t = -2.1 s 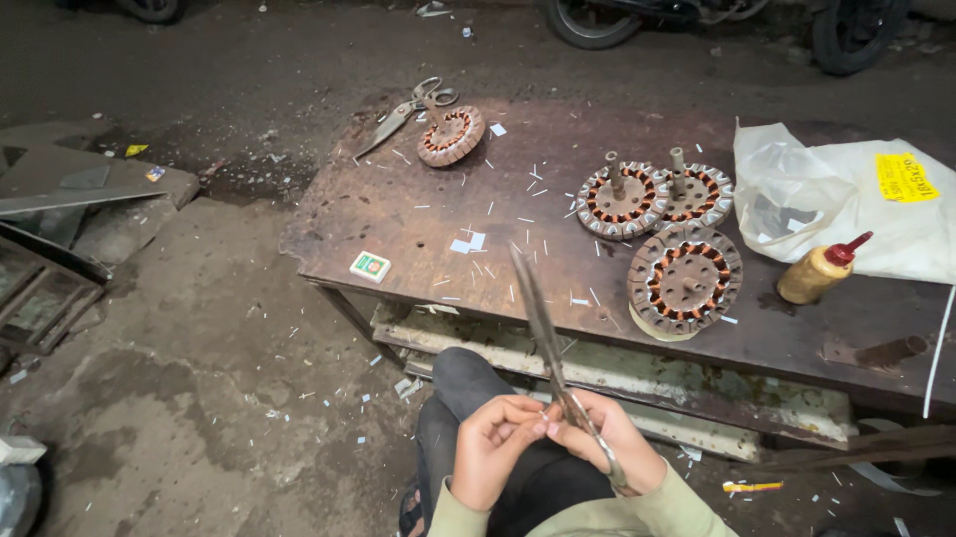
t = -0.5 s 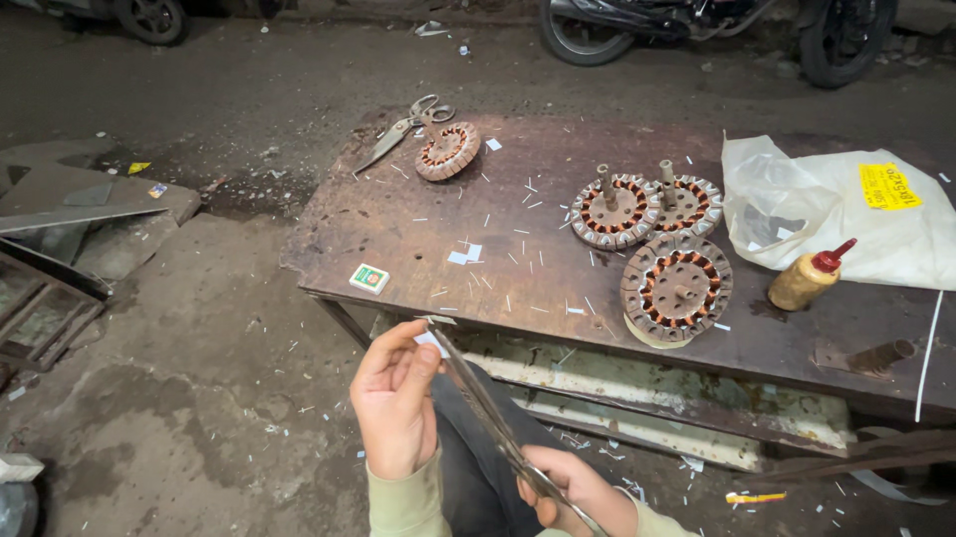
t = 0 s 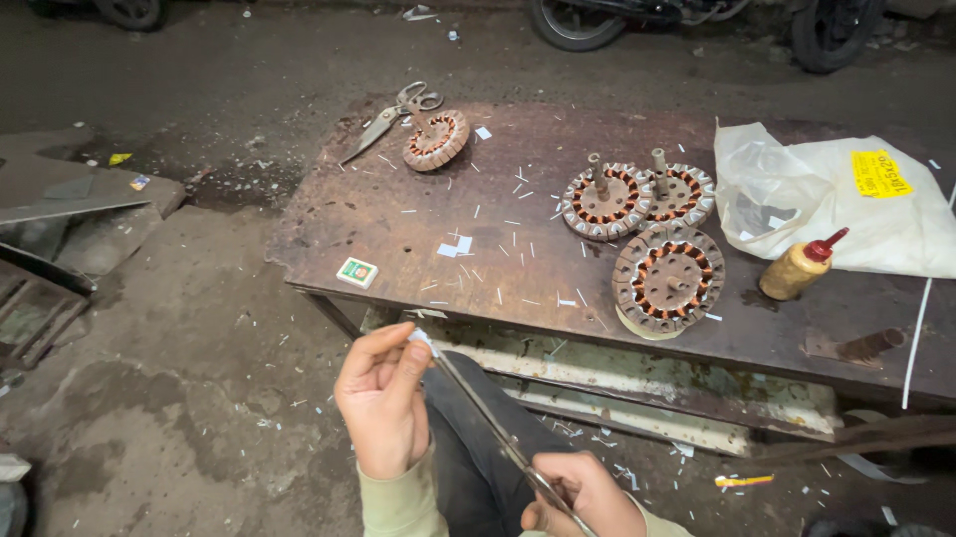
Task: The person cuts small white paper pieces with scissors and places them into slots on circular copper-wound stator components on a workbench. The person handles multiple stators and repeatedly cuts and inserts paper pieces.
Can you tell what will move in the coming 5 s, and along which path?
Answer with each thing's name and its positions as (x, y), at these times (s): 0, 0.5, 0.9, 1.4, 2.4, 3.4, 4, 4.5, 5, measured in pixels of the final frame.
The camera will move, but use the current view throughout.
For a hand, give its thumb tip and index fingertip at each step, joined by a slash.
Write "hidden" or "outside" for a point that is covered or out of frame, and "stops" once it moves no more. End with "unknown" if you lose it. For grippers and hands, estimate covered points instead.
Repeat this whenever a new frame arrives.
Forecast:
large steel scissors with shiny handles: (508, 445) (542, 305) (523, 253) (527, 262) stops
copper-wound stator, partly lined with paper: (668, 277) (668, 277) (668, 277) (668, 277) (668, 277) (669, 275) (675, 291) (686, 312) (692, 319)
small white paper piece: (421, 340) (441, 327) (484, 313) (528, 319) (631, 368) (690, 266) (711, 277) (698, 294) (705, 315)
left hand: (421, 350)/(405, 327) (440, 344)/(427, 323) (483, 327)/(476, 311) (521, 334)/(519, 319) (609, 365)/(594, 363) (667, 286)/(664, 259) (686, 289)/(678, 264) (702, 312)/(690, 283) (715, 333)/(699, 300)
right hand: (522, 519)/(554, 512) (522, 330)/(567, 342) (517, 299)/(533, 276) (545, 324)/(540, 313) (647, 382)/(643, 358) (687, 269)/(699, 262) (708, 290)/(693, 259) (723, 313)/(722, 284) (732, 330)/(730, 301)

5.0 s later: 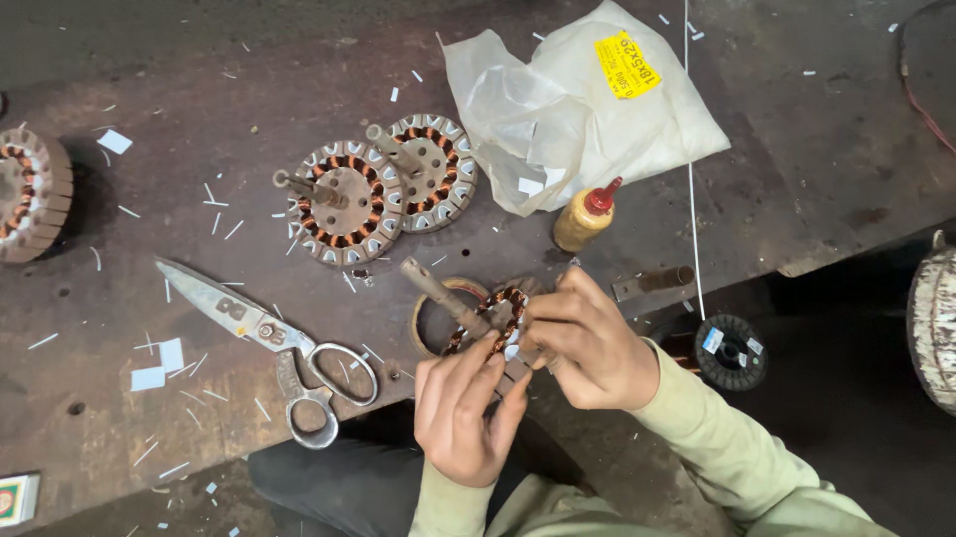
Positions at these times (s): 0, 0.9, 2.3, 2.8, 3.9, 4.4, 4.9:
large steel scissors with shiny handles: (272, 333) (272, 333) hidden hidden (340, 425) (339, 445) (351, 450)
copper-wound stator, partly lined with paper: (500, 340) (425, 315) (439, 296) stops
small white paper piece: (511, 349) (400, 280) hidden hidden hidden hidden hidden
left hand: (529, 376)/(494, 359) (394, 291)/(378, 275) (527, 188)/(536, 183) (417, 299)/(413, 284) (364, 388)/(357, 373) (337, 398)/(329, 382) (321, 408)/(312, 388)
right hand: (546, 345)/(532, 331) (421, 284)/(394, 256) (564, 323)/(573, 316) (414, 394)/(425, 389) (408, 459)/(408, 452) (399, 468)/(398, 462) (386, 461)/(391, 457)

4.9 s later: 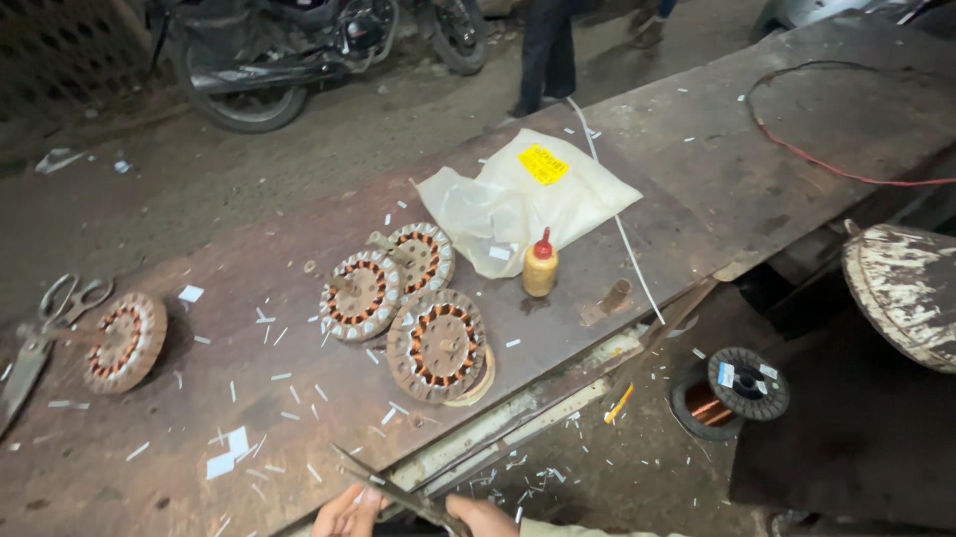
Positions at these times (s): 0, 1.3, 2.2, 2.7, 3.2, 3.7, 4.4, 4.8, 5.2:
large steel scissors with shiny handles: (406, 500) (436, 501) (437, 501) (438, 520) outside outside outside outside outside
small white paper piece: (361, 494) (391, 485) (340, 521) outside outside outside outside outside outside
left hand: (374, 488)/(362, 471) (388, 490)/(379, 477) (350, 517)/(333, 514) (325, 535)/(308, 523) outside outside outside outside outside
right hand: (440, 524)/(444, 520) outside/(445, 518) outside outside outside outside outside outside outside

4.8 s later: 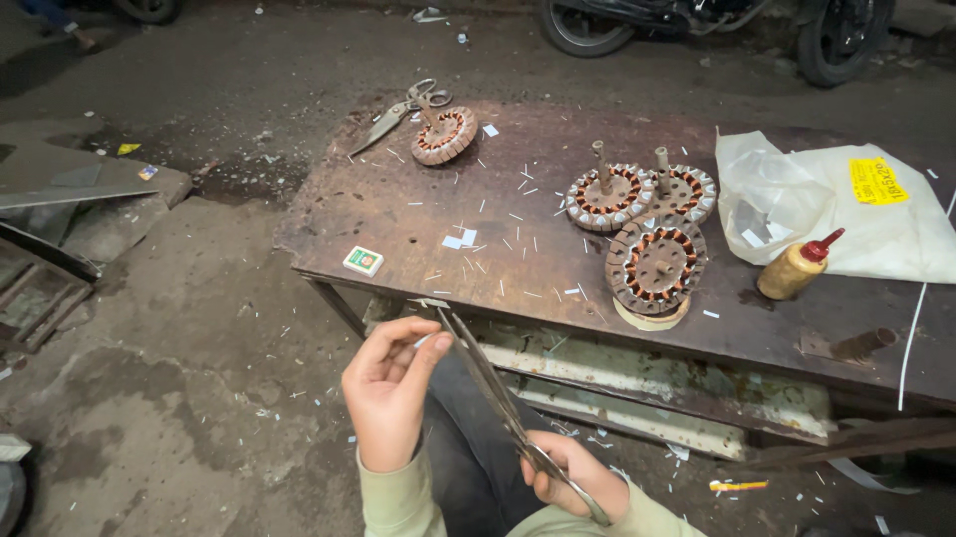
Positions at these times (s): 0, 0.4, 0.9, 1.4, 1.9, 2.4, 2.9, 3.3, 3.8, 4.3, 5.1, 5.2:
large steel scissors with shiny handles: (514, 427) (512, 443) (511, 429) (512, 431) (511, 444) (501, 444) (506, 444) (510, 449) (464, 441) (534, 264) (534, 254) (534, 254)
small white paper piece: (423, 342) (425, 339) (444, 347) (396, 339) (396, 350) (416, 344) (436, 358) (441, 361) (389, 352) (416, 341) (513, 343) (523, 351)
left hand: (443, 342)/(432, 323) (421, 335)/(405, 324) (442, 348)/(425, 330) (413, 340)/(396, 323) (415, 344)/(404, 334) (409, 348)/(406, 325) (429, 359)/(415, 339) (436, 364)/(421, 342) (378, 362)/(372, 347) (420, 356)/(409, 341) (503, 356)/(504, 340) (512, 358)/(514, 343)
right hand: (534, 489)/(533, 482) (534, 509)/(530, 491) (535, 478)/(537, 483) (518, 495)/(526, 484) (521, 497)/(530, 488) (520, 509)/(525, 493) (535, 504)/(533, 493) (525, 510)/(538, 497) (495, 490)/(516, 492) (510, 298)/(533, 291) (529, 345)/(524, 337) (532, 345)/(527, 339)

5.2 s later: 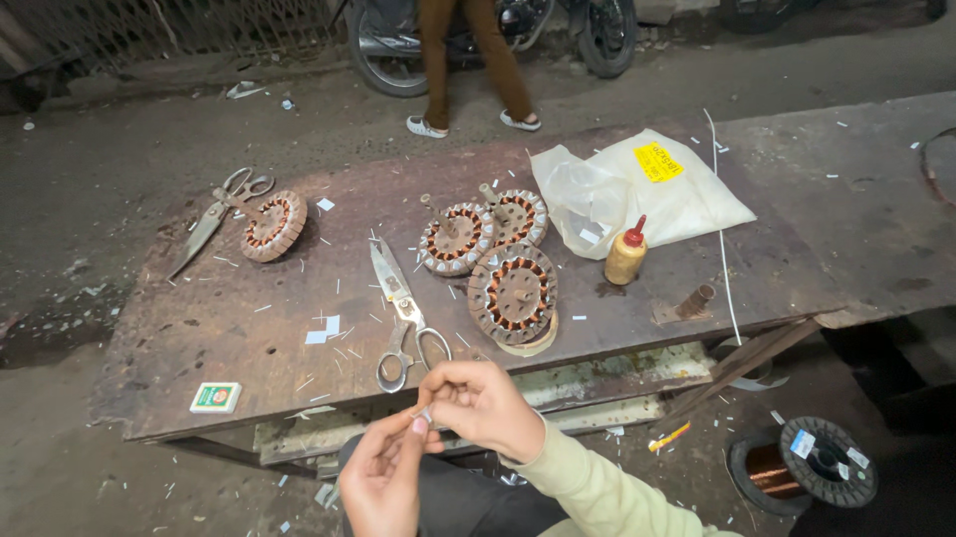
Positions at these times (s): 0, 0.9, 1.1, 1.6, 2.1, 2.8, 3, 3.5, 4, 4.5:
copper-wound stator, partly lined with paper: (512, 294) (512, 294) (512, 294) (512, 294) (512, 294) (512, 294) (512, 294) (528, 288) (539, 288) (547, 288)
small white paper piece: (424, 416) (415, 410) (415, 414) (440, 415) (449, 422) (491, 418) (509, 347) (531, 257) (554, 279) (566, 283)
left hand: (418, 426)/(416, 409) (414, 426)/(406, 409) (415, 431)/(404, 412) (435, 433)/(430, 420) (448, 429)/(438, 442) (479, 417)/(461, 411) (490, 351)/(494, 345) (524, 288)/(505, 246) (543, 294)/(518, 246) (560, 300)/(529, 251)
right hand: (427, 411)/(421, 405) (436, 420)/(430, 410) (440, 424)/(433, 413) (456, 420)/(446, 409) (455, 421)/(452, 420) (501, 429)/(495, 412) (513, 353)/(518, 345) (535, 256)/(539, 247) (556, 284)/(559, 275) (574, 295)/(574, 265)

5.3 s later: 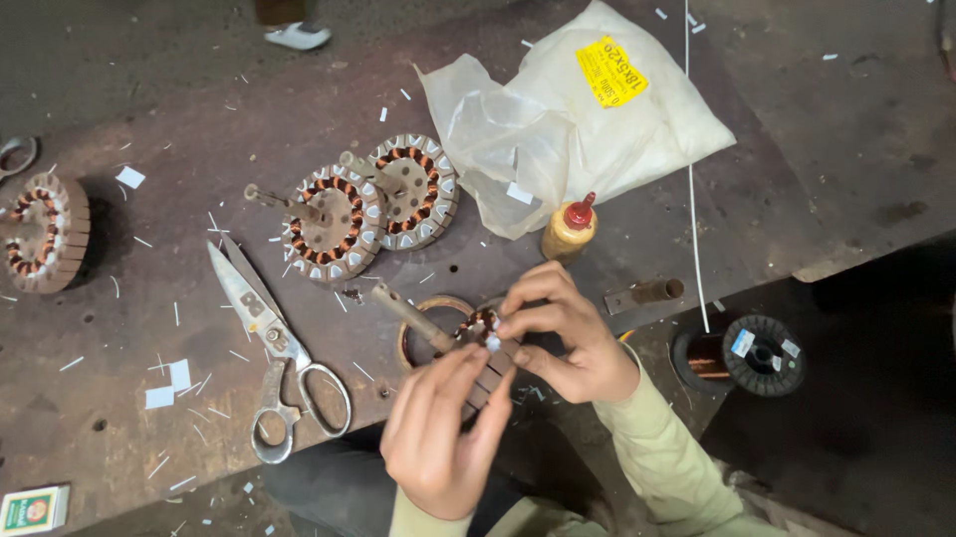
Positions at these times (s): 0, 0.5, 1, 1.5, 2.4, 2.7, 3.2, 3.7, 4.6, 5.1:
large steel scissors with shiny handles: (279, 342) (279, 342) (279, 342) (279, 342) (296, 347) (326, 383) (388, 420) (399, 425) (397, 432) (395, 437)
copper-wound stator, partly lined with paper: (478, 365) (490, 363) (427, 335) (411, 313) (425, 307) stops
small white paper piece: (158, 397) (158, 397) (158, 397) (158, 397) (211, 463) (257, 465) (276, 437) (334, 411) (357, 408) (344, 429)
left hand: (503, 374)/(473, 353) (513, 374)/(485, 344) (423, 338)/(397, 307) (376, 312)/(369, 290) (222, 473)/(196, 455) (229, 480)/(220, 466) (277, 453)/(261, 435) (335, 425)/(327, 406) (360, 415)/(352, 400) (348, 442)/(339, 425)
right hand: (510, 354)/(508, 330) (516, 350)/(514, 326) (429, 307)/(423, 283) (349, 305)/(345, 283) (296, 481)/(304, 434) (335, 493)/(348, 446) (396, 508)/(404, 490) (391, 498)/(414, 472) unknown

